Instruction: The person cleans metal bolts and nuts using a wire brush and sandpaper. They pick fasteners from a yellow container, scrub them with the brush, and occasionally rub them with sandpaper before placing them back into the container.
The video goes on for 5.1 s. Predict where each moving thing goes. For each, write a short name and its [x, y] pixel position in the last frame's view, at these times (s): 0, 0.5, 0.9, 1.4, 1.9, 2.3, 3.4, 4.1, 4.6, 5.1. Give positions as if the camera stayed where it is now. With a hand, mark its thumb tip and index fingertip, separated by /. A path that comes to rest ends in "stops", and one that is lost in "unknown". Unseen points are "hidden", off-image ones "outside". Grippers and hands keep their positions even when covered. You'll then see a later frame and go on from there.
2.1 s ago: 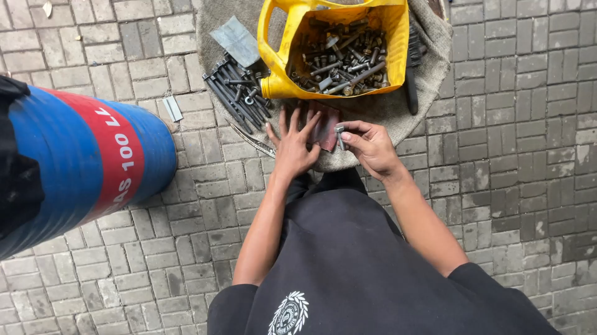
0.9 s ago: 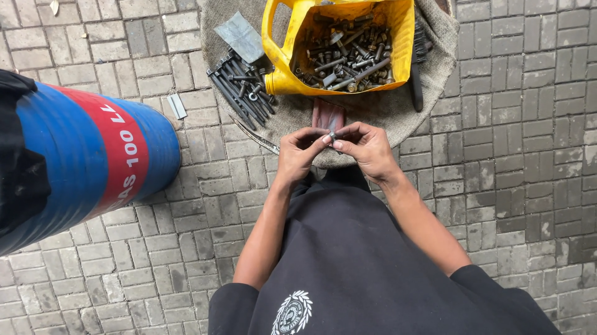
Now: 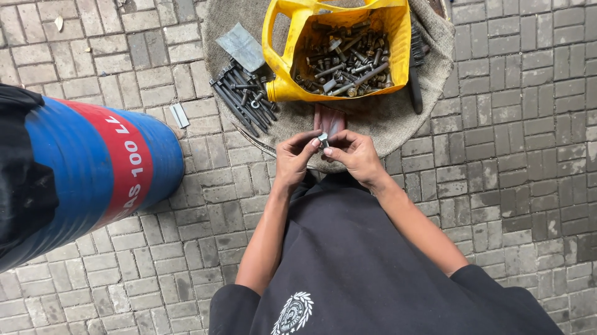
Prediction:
silver hex bolt: [324, 140] [327, 145] [328, 144] [327, 143] [332, 133] [334, 126] hidden hidden [340, 149] [346, 141]
right hand: [323, 150]/[326, 140] [328, 154]/[331, 144] [329, 152]/[332, 144] [327, 149]/[327, 139] [335, 138]/[335, 134] [332, 127]/[335, 126] [334, 142]/[340, 141] [342, 127]/[351, 126] [340, 151]/[340, 147] [349, 134]/[342, 134]

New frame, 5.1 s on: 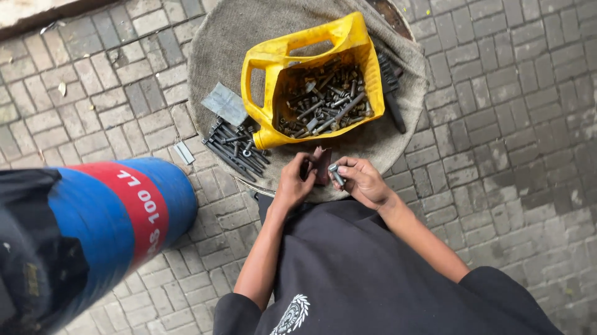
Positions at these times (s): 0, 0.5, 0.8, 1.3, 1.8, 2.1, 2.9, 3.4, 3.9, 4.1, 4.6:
silver hex bolt: [337, 175] [256, 184] [221, 178] [196, 135] [188, 60] [198, 46] hidden hidden hidden hidden hidden
reddish folded sandpaper: [320, 165] [225, 172] [191, 170] [162, 118] [164, 23] [196, 34] outside [217, 12] outside stops
left hand: [316, 173]/[313, 161] [221, 177]/[218, 161] [188, 176]/[188, 163] [160, 129]/[159, 118] [140, 19]/[154, 39] [191, 39]/[200, 38] outside [212, 10]/[214, 19] outside outside outside
right hand: [338, 169]/[332, 169] [262, 182]/[257, 177] [226, 179]/[220, 172] [199, 137]/[193, 131] [190, 67]/[195, 62] [191, 51]/[197, 53] outside [207, 15]/[203, 11] outside outside outside

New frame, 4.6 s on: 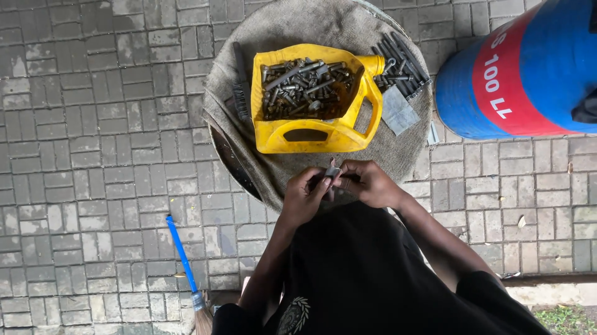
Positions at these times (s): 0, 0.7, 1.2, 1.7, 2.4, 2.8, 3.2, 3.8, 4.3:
right hand: [331, 183]/[336, 186] [331, 184]/[332, 183] [336, 179]/[335, 175] [334, 178]/[342, 186] [331, 183]/[335, 179] [329, 182]/[332, 180] [337, 179]/[334, 173] [338, 173]/[340, 183] [335, 171]/[341, 188]

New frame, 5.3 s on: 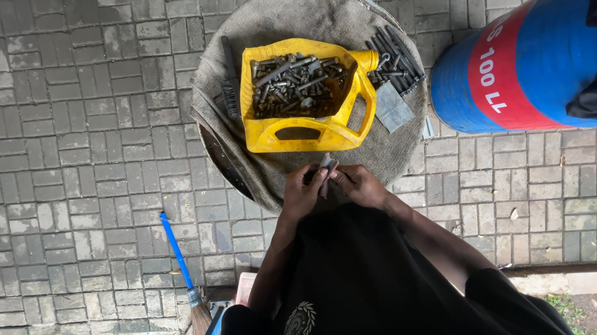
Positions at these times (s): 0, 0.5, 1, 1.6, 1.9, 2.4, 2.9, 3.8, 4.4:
silver hex bolt: hidden hidden hidden hidden [363, 158] [386, 148] [406, 113] [404, 104] [428, 61]
reddish folded sandpaper: [327, 170] [327, 171] [323, 168] [330, 183] [307, 170] [315, 169] [321, 165] stops
left hand: [324, 166]/[327, 168] [322, 171]/[328, 169] [320, 164]/[325, 171] [327, 184]/[330, 181] [303, 173]/[308, 173] [313, 174]/[314, 164] [312, 168]/[296, 161] [410, 101]/[402, 90] [446, 53]/[434, 51]
right hand: [330, 168]/[341, 189] [329, 174]/[340, 186] [326, 174]/[332, 185] [334, 181]/[346, 199] [365, 158]/[361, 180] [389, 154]/[373, 159] [413, 114]/[399, 120] [408, 105]/[402, 117] [425, 59]/[423, 76]

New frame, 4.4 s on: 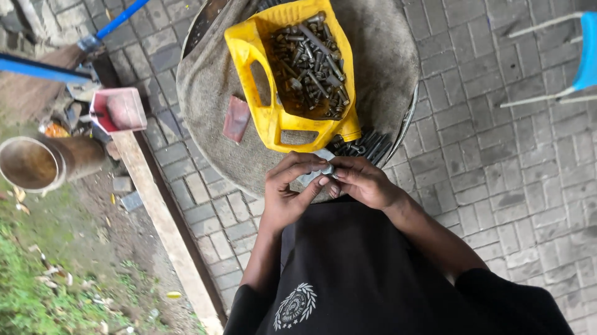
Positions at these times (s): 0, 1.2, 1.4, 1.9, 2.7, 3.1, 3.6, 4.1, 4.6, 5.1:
silver hex bolt: [328, 169] [317, 172] [321, 169] [322, 133] [369, 122] [336, 109] [357, 163] [353, 105] [350, 110] [362, 120]
black wire brush: [271, 3] [271, 3] [271, 3] [271, 3] [271, 3] [271, 3] [271, 3] [271, 3] outside [340, 45]
left hand: [329, 177]/[326, 165] [307, 175]/[313, 159] [307, 166]/[313, 157] [309, 138]/[306, 132] [365, 138]/[358, 122] [331, 133]/[313, 110] [349, 188]/[333, 176] [350, 129]/[340, 115] [366, 119]/[354, 119] [378, 125]/[353, 114]
right hand: [337, 172]/[323, 175] [330, 171]/[319, 188] [329, 165]/[320, 183] [333, 142]/[327, 151] [385, 114]/[373, 111] [358, 103]/[344, 85] [378, 152]/[368, 137] [372, 83]/[353, 56] outside [357, 16]/[354, 63]

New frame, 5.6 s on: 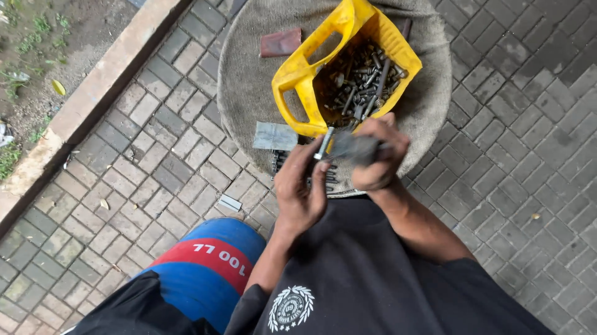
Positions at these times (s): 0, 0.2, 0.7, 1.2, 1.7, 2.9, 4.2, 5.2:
silver hex bolt: [325, 144] [324, 151] [330, 150] [332, 153] [330, 149] [349, 164] [344, 153] [352, 169]
black wire brush: [357, 149] [362, 143] [371, 134] [367, 154] [393, 110] [382, 156] [409, 138] [387, 162]
left hand: [321, 159]/[321, 135] [322, 163]/[321, 141] [322, 164]/[329, 141] [320, 174]/[332, 153] [324, 165]/[339, 149] [342, 181]/[350, 170] [354, 166]/[347, 148] [367, 180]/[344, 153]
right hand: [378, 148]/[353, 146] [385, 142]/[366, 151] [397, 141]/[377, 139] [400, 157]/[364, 146] [390, 118]/[388, 109] [390, 144]/[384, 144] [423, 118]/[407, 127] [398, 135]/[391, 151]

